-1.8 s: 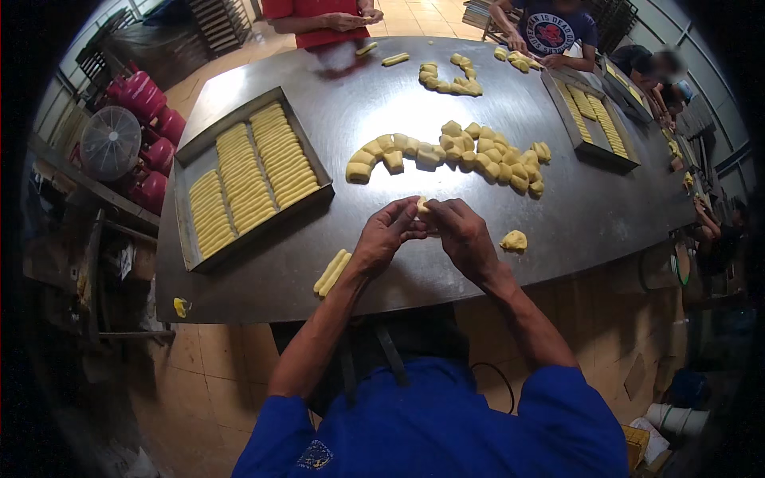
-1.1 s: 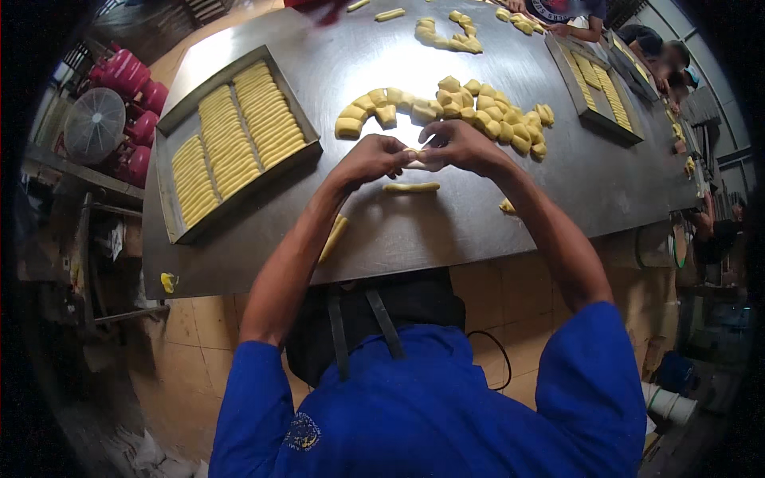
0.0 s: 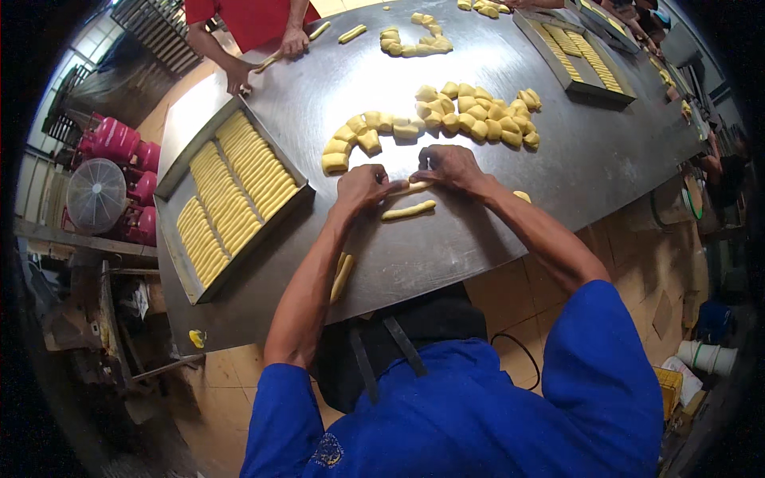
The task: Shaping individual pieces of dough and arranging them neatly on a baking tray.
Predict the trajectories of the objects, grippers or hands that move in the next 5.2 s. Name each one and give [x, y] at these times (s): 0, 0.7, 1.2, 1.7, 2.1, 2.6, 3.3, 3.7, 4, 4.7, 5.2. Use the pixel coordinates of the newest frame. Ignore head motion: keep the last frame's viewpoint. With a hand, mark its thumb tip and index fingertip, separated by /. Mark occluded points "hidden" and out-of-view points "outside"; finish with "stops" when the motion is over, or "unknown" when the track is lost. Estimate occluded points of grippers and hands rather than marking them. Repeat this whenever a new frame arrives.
yellow dough piece: [409, 188] [406, 185] [404, 183] [404, 182] [404, 181] [402, 180] [404, 178] [410, 203] stops
yellow dough piece: [369, 142] [369, 142] [369, 142] [369, 142] [369, 142] [369, 142] [369, 142] [369, 142] [369, 142] [383, 189] [392, 198]
left hand: [403, 187]/[378, 188] [400, 180]/[372, 185] [401, 180]/[369, 184] [398, 177]/[368, 184] [398, 179]/[365, 184] [394, 199]/[364, 206] [383, 185]/[384, 167] [394, 215]/[392, 203] [394, 221]/[378, 195] [369, 195]/[379, 185] [382, 191]/[385, 184]
right hand: [411, 179]/[424, 165] [409, 173]/[422, 163] [409, 172]/[421, 161] [410, 168]/[426, 159] [410, 172]/[428, 159] [418, 195]/[435, 187] [425, 176]/[424, 167] [437, 201]/[425, 194] [427, 185]/[421, 175] [388, 198]/[383, 183] [392, 187]/[389, 185]

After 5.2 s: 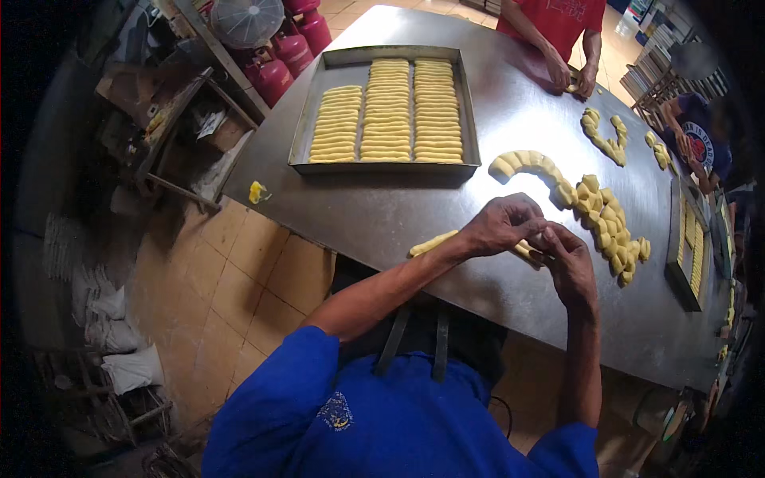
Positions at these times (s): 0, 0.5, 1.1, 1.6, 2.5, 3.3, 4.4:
yellow dough piece: [526, 247] [526, 247] [526, 247] [526, 247] [526, 247] [526, 247] [519, 225]
yellow dough stick: [524, 253] [524, 253] [524, 253] [524, 253] [524, 253] [524, 253] [518, 231]
yellow dough piece: [537, 233] [530, 230] [532, 228] [531, 226] [533, 223] [536, 227] [521, 219]
left hand: [544, 223]/[543, 221] [526, 223]/[508, 207] [532, 221]/[507, 208] [532, 223]/[505, 207] [529, 216]/[502, 197] [518, 220]/[525, 210] [503, 219]/[501, 195]
right hand: [551, 227]/[542, 223] [533, 228]/[545, 224] [543, 226]/[555, 230] [540, 223]/[552, 224] [540, 215]/[552, 219] [551, 237]/[553, 232] [531, 226]/[533, 217]

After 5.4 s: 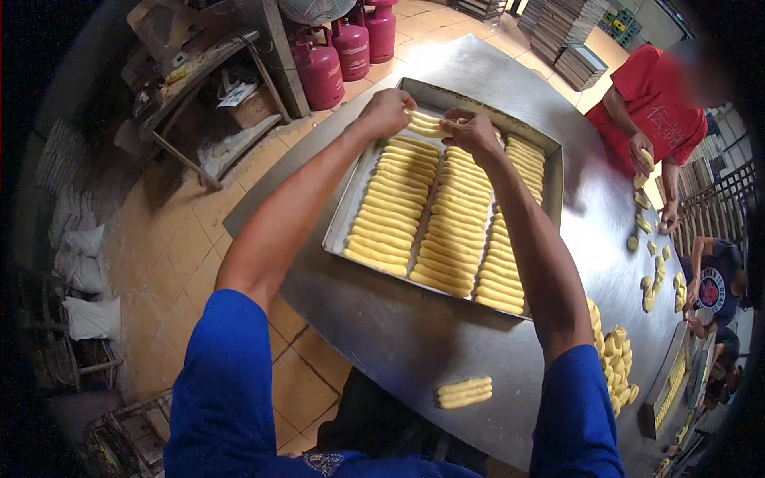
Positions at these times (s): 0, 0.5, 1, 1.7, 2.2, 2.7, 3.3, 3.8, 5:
bunch of three dough sticks: [465, 392] [465, 392] [465, 392] [465, 392] [465, 392] [465, 392] [461, 390] [485, 296] [429, 123]
left hand: [412, 120]/[412, 110] [404, 118]/[406, 120] [433, 101]/[413, 118] [415, 93]/[407, 120] [428, 127]/[433, 114] [451, 147]/[440, 117] [451, 406]/[454, 376] [451, 306]/[453, 261] [410, 110]/[412, 111]
right hand: [442, 119]/[443, 117] [440, 130]/[441, 129] [444, 160]/[445, 138] [441, 164]/[446, 141] [520, 269]/[521, 245] [538, 371]/[540, 357] [479, 386]/[491, 378] [520, 292]/[522, 263] [442, 126]/[445, 119]

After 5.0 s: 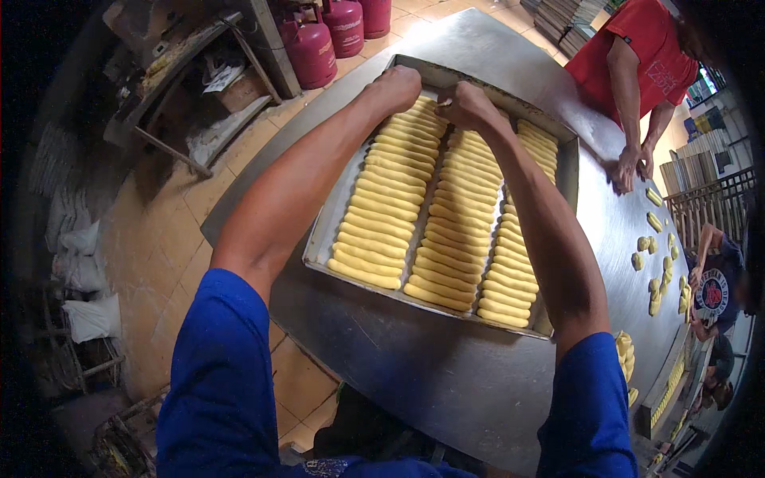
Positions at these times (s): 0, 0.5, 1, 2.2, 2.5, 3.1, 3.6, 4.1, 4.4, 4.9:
bunch of three dough sticks: [424, 106] [437, 107] [434, 111] [486, 182] stops
yellow dough piece: [562, 329] [562, 329] [562, 329] [496, 415] [512, 420] [532, 445] [463, 426] [514, 434] [519, 445] [510, 452]
left hand: [403, 91]/[405, 92] [428, 98]/[412, 97] [423, 81]/[408, 83] [483, 414]/[496, 386] [487, 437]/[516, 398] [464, 387]/[499, 347] [471, 432]/[468, 422] [511, 428]/[511, 419] [515, 438]/[516, 432] [514, 450]/[513, 445]
right hand: [440, 109]/[443, 100] [446, 141]/[449, 114] [436, 205]/[441, 169] [491, 424]/[502, 413] [504, 437]/[515, 424] [527, 456]/[533, 443] [503, 470]/[502, 464] [553, 445]/[565, 438] [523, 454]/[531, 446] [516, 452]/[513, 445]

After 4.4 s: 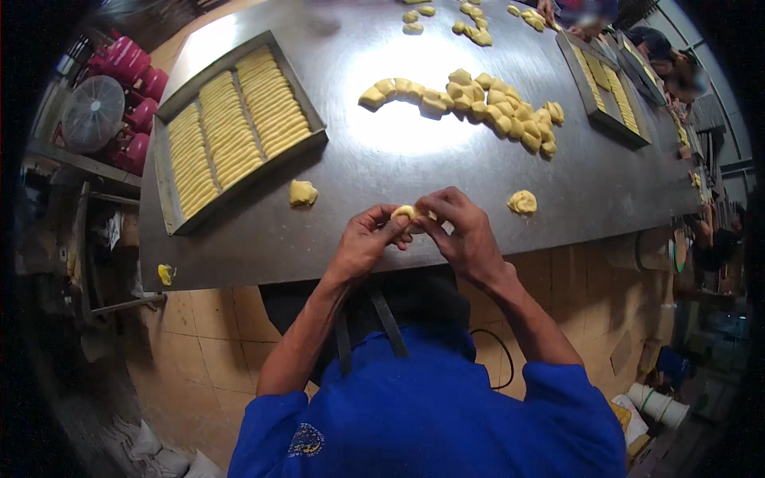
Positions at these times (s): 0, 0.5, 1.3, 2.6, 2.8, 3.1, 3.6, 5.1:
yellow dough piece: [372, 98] [372, 98] [372, 98] [372, 98] [372, 98] [372, 98] [374, 106] [406, 181]
left hand: [403, 216]/[411, 214] [403, 224]/[410, 223] [404, 213]/[382, 204] [413, 204]/[374, 196] [410, 202]/[375, 194] [398, 185]/[375, 192] [372, 172]/[366, 181] [409, 174]/[393, 167]
right hand: [421, 221]/[422, 208] [414, 226]/[415, 225] [431, 211]/[445, 199] [424, 201]/[441, 195] [423, 202]/[441, 192] [408, 144]/[412, 156] [363, 114]/[373, 126] [414, 175]/[425, 165]

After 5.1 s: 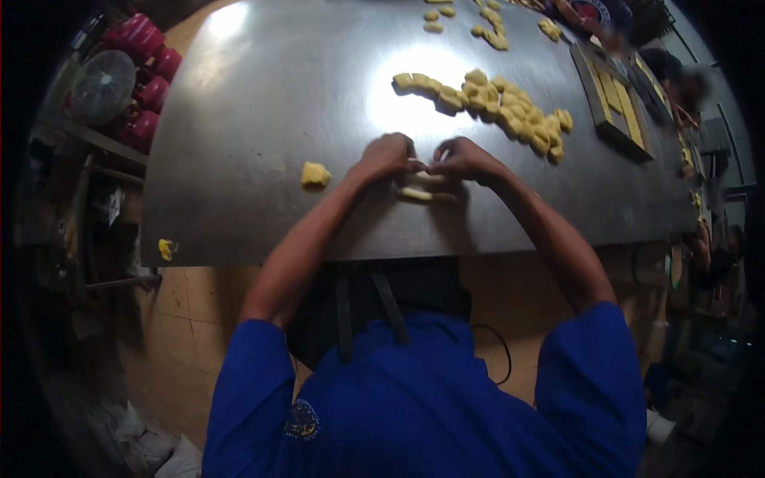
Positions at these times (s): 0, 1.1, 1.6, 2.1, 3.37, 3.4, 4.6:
yellow dough piece: [448, 104] [448, 104] [448, 104] [448, 104] [448, 104] [448, 104] [483, 160]
left hand: [424, 169]/[408, 161] [425, 168]/[392, 160] [422, 163]/[389, 153] [416, 159]/[382, 152] [404, 169]/[410, 157] [402, 174]/[409, 162] [404, 187]/[396, 167]
right hand: [428, 170]/[439, 162] [435, 163]/[451, 158] [433, 158]/[449, 156] [437, 158]/[453, 162] [449, 175]/[447, 168] [451, 179]/[449, 174] [473, 160]/[476, 164]

